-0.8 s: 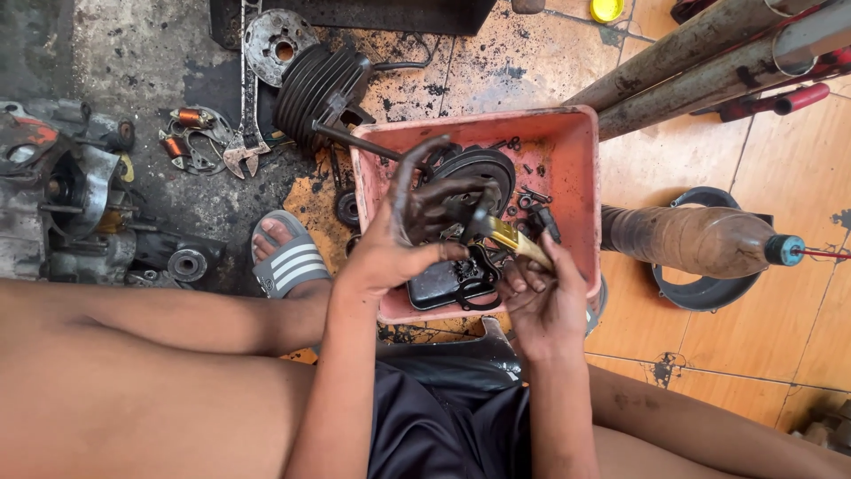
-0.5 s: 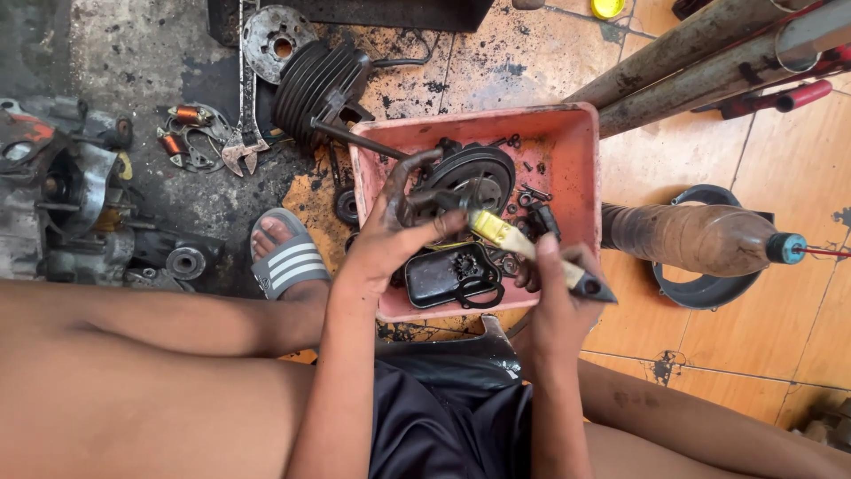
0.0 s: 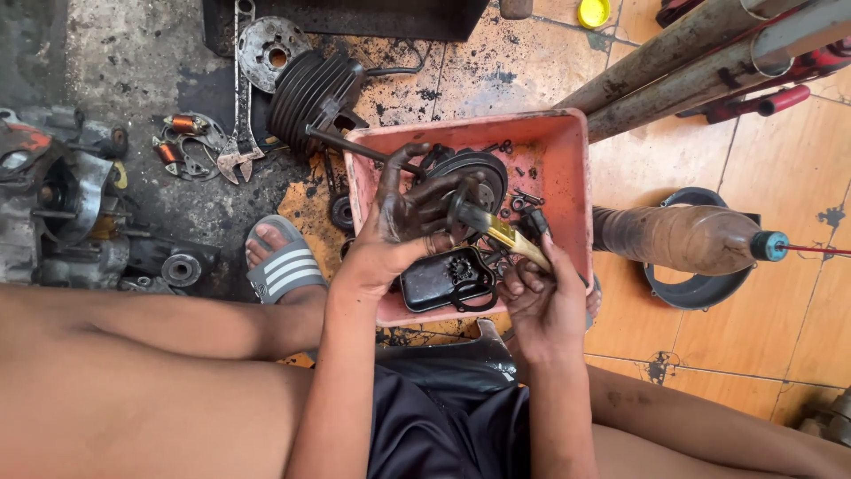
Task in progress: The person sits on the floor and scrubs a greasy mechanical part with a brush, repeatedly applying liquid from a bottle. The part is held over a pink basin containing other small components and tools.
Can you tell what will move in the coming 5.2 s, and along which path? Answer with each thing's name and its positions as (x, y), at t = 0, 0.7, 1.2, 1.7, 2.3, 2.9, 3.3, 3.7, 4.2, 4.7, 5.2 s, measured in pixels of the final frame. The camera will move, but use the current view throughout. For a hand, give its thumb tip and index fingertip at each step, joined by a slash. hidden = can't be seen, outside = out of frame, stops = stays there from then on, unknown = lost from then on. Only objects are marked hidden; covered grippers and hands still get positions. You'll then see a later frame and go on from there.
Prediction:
paintbrush with gold ferrule: (521, 245) (537, 264) (513, 271) (575, 242) (558, 256) (545, 263) (568, 251) (567, 249) (634, 253) (621, 253) (626, 253)
small round greasy metal part: (459, 213) (452, 218) (467, 212) (466, 203) (464, 213) (433, 225) (451, 219) (454, 215) (449, 243) (445, 266) (442, 285)
left hand: (462, 247)/(427, 149) (454, 257)/(439, 157) (450, 230)/(442, 162) (455, 222)/(436, 160) (441, 205)/(437, 180) (444, 198)/(426, 174) (443, 200)/(422, 176) (449, 206)/(429, 183) (460, 304)/(481, 260) (450, 309)/(453, 286) (488, 284)/(501, 255)
right hand: (547, 235)/(537, 271) (551, 249)/(549, 286) (515, 277)/(521, 293) (608, 240)/(588, 265) (572, 250)/(562, 278) (565, 251)/(560, 278) (594, 247)/(583, 275) (596, 245)/(580, 275) (652, 238)/(646, 289) (632, 234)/(633, 288) (644, 236)/(629, 267)

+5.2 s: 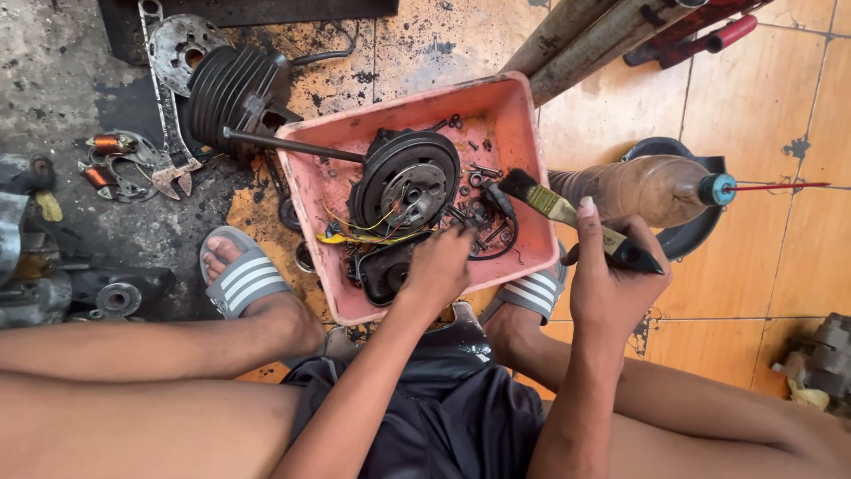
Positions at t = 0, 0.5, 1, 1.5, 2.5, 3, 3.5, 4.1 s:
paintbrush with gold ferrule: (580, 221) (591, 217) (586, 217) (591, 218) (596, 216) (606, 217) (598, 210) (586, 199)
large black round plate assembly with wires: (407, 182) (407, 182) (407, 182) (407, 182) (407, 182) (407, 182) (426, 203) (444, 221)
left hand: (463, 267)/(473, 236) (482, 229)/(479, 199) (477, 241)/(481, 224) (488, 235)/(485, 225) (511, 164)/(502, 164) (442, 160)/(411, 100) (488, 235)/(441, 159) (515, 262)/(502, 190)
right hand: (595, 201)/(585, 235) (609, 198)/(599, 237) (605, 203)/(601, 239) (610, 202)/(602, 239) (612, 200)/(605, 237) (620, 207)/(616, 241) (619, 198)/(616, 243) (607, 184)/(607, 232)

